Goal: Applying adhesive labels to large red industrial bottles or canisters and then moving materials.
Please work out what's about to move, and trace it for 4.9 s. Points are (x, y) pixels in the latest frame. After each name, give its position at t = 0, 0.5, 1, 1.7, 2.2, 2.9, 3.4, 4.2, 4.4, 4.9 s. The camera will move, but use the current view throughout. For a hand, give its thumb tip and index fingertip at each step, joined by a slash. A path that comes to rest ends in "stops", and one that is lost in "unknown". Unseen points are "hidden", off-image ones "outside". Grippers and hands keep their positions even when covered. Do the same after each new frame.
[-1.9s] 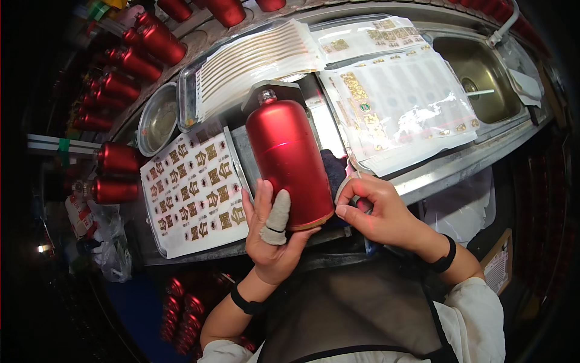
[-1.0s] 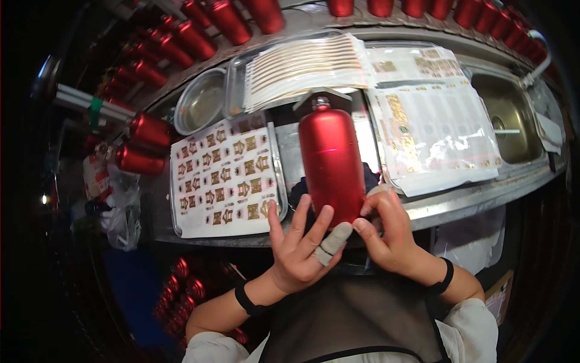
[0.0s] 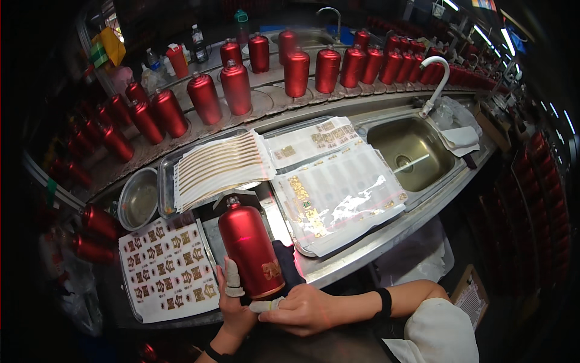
small blue squeegee: hidden (305, 172) (329, 188) hidden hidden hidden hidden (230, 235) (239, 246) (269, 277)
small gold square-seal label: (285, 152) (286, 155) (293, 172) (250, 248) (251, 246) (252, 246) (253, 245) (246, 243) stops
left hand: (268, 293)/(231, 261) (271, 300)/(233, 263) (273, 296)/(229, 254) (255, 256)/(231, 233) (245, 251)/(226, 226) (237, 249)/(227, 228) (248, 260)/(227, 231) (234, 270)/(226, 234) (231, 266)/(229, 234) (233, 258)/(227, 231)
right hand: (279, 323)/(268, 318) (295, 151)/(293, 146) (302, 167)/(303, 162) (255, 219)/(257, 206) (259, 245)/(270, 224) (268, 235)/(270, 221) (271, 241)/(277, 226) (253, 238)/(235, 229) (268, 301)/(248, 301) (282, 274)/(267, 268)

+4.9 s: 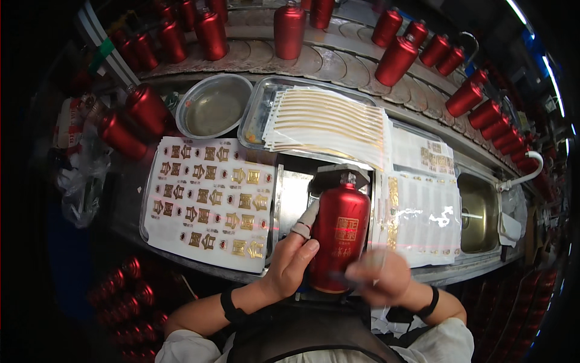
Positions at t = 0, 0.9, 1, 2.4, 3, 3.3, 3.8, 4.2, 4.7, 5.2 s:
red metallic bottle: (339, 238) (337, 240) (339, 240) outside hidden hidden hidden hidden hidden hidden
red metallic bottle: (122, 137) (122, 137) (122, 137) (122, 137) (122, 137) (122, 137) (120, 142) (177, 185) (326, 263) (357, 266)
small blue squeegee: (343, 277) (391, 237) (403, 254) (269, 316) (275, 324) (313, 319) hidden hidden hidden hidden
left hand: (314, 240)/(316, 202) (330, 194)/(336, 181) (338, 194)/(339, 182) outside outside outside (107, 106)/(104, 103) (197, 132)/(181, 102) (355, 208)/(362, 208) (386, 252)/(365, 221)
right hand: (353, 277)/(350, 271) (398, 228)/(396, 218) (399, 245)/(397, 234) (275, 322)/(229, 314) (282, 333)/(245, 318) (306, 330)/(272, 313) (380, 263)/(374, 235) (390, 281)/(391, 253) (353, 320)/(380, 272) (367, 312)/(394, 269)

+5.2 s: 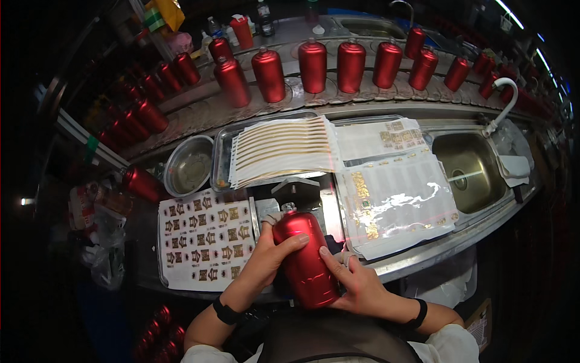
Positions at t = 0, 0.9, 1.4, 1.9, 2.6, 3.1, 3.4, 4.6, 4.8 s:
red metallic bottle: (305, 259) (308, 241) (301, 242) stops
large gold two-character label: hidden (167, 212) (167, 212) (172, 211) (166, 213) (149, 203) (173, 175) (275, 233) (276, 234)
left hand: (305, 236)/(290, 215) (312, 237)/(278, 201) (170, 211)/(157, 211) (165, 209)/(161, 207) (167, 210)/(162, 210) (151, 204)/(151, 203) (172, 172)/(172, 171) (276, 214)/(282, 188) (271, 208)/(269, 189)
right hand: (321, 302)/(321, 251) (328, 283)/(329, 233) (347, 257)/(346, 223) (337, 260)/(338, 229) (343, 260)/(343, 231) (342, 257)/(342, 230) (342, 255)/(342, 228) (293, 254)/(313, 208) (291, 256)/(313, 208)

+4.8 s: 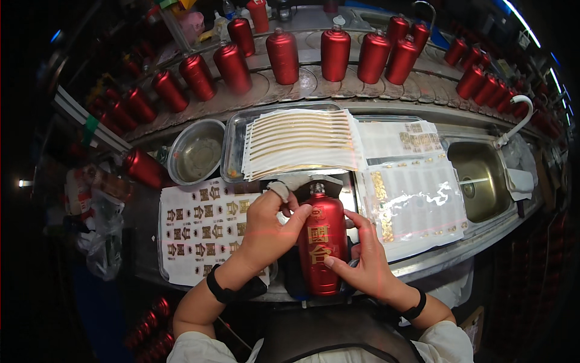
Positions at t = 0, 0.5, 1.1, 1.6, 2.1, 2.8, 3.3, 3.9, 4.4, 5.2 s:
red metallic bottle: (323, 243) (321, 244) (315, 243) (307, 241) (302, 238) (299, 237) (295, 236) (295, 236) (291, 235) (289, 236)
large gold two-character label: (319, 242) (321, 241) (314, 243) (306, 240) (302, 238) (298, 236) (297, 236) (296, 235) (292, 233) (289, 235)
left hand: (308, 210)/(308, 188) (319, 258)/(296, 213) (316, 258)/(295, 215) (309, 256)/(285, 209) unknown
right hand: (327, 262)/(350, 211) (330, 261)/(347, 214) (314, 210)/(325, 195) (309, 210)/(320, 195) (313, 203)/(315, 193) (307, 201)/(314, 188) (309, 239)/(326, 200) (304, 247)/(325, 205) (296, 244)/(321, 203) (298, 217)/(315, 195)

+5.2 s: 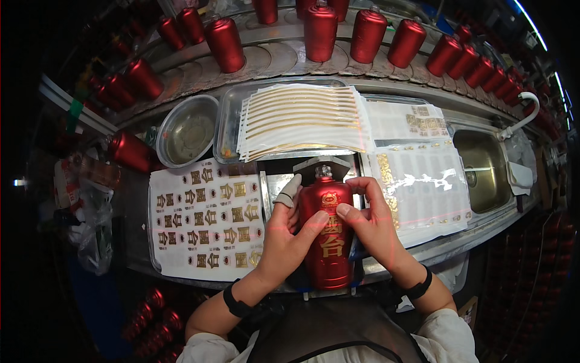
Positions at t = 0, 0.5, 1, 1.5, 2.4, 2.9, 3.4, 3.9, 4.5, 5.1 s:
red metallic bottle: (327, 232) (331, 233) (327, 232) (328, 233) (338, 230) (337, 231) (342, 232) stops
small blue squeegee: hidden (379, 223) (365, 165) (349, 200) (371, 235) (355, 250) (326, 243) (403, 196) (398, 166) (402, 255)
gold band label with green emblem: hidden hidden hidden hidden hidden hidden (390, 165) (390, 165) (387, 169) (377, 270)
left hand: (322, 215)/(302, 177) (323, 227)/(298, 188) (335, 261)/(302, 205) (335, 259)/(306, 204) (338, 253)/(341, 220) (331, 224)/(332, 200) (293, 219)/(298, 188) (313, 239)/(310, 199) (290, 230)/(280, 193) (377, 260)/(361, 184)
right hand: (338, 209)/(348, 183) (380, 184)/(373, 179) (352, 167)/(360, 149) (348, 202)/(344, 189) (366, 230)/(379, 222) (342, 252)/(351, 238) (332, 262)/(325, 259) (403, 179)/(402, 174) (385, 147)/(389, 144) (382, 272)/(381, 248)

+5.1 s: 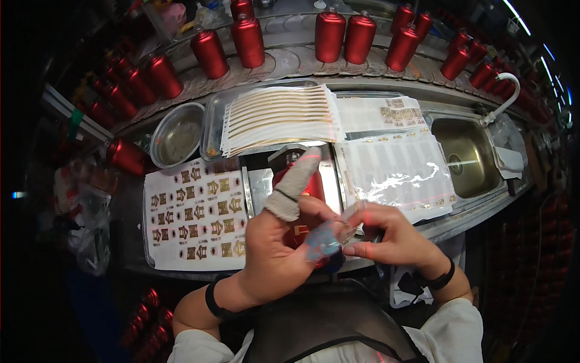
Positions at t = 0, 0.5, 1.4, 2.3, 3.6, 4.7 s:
red metallic bottle: (304, 201) (304, 201) (304, 201) (300, 212) stops
small blue squeegee: (370, 233) (373, 236) (358, 235) (342, 229) stops
gold band label with green emblem: (330, 238) (310, 247) stops
left hand: (334, 231)/(309, 158) (276, 246)/(255, 213) (277, 243)/(260, 208) (298, 248)/(271, 199) (287, 241)/(272, 206) (302, 250)/(274, 206)
right hand: (351, 251)/(348, 227) (351, 242)/(352, 242) (341, 237)/(343, 234) (322, 244)/(332, 214) (322, 247)/(332, 216) (328, 235)/(333, 214)

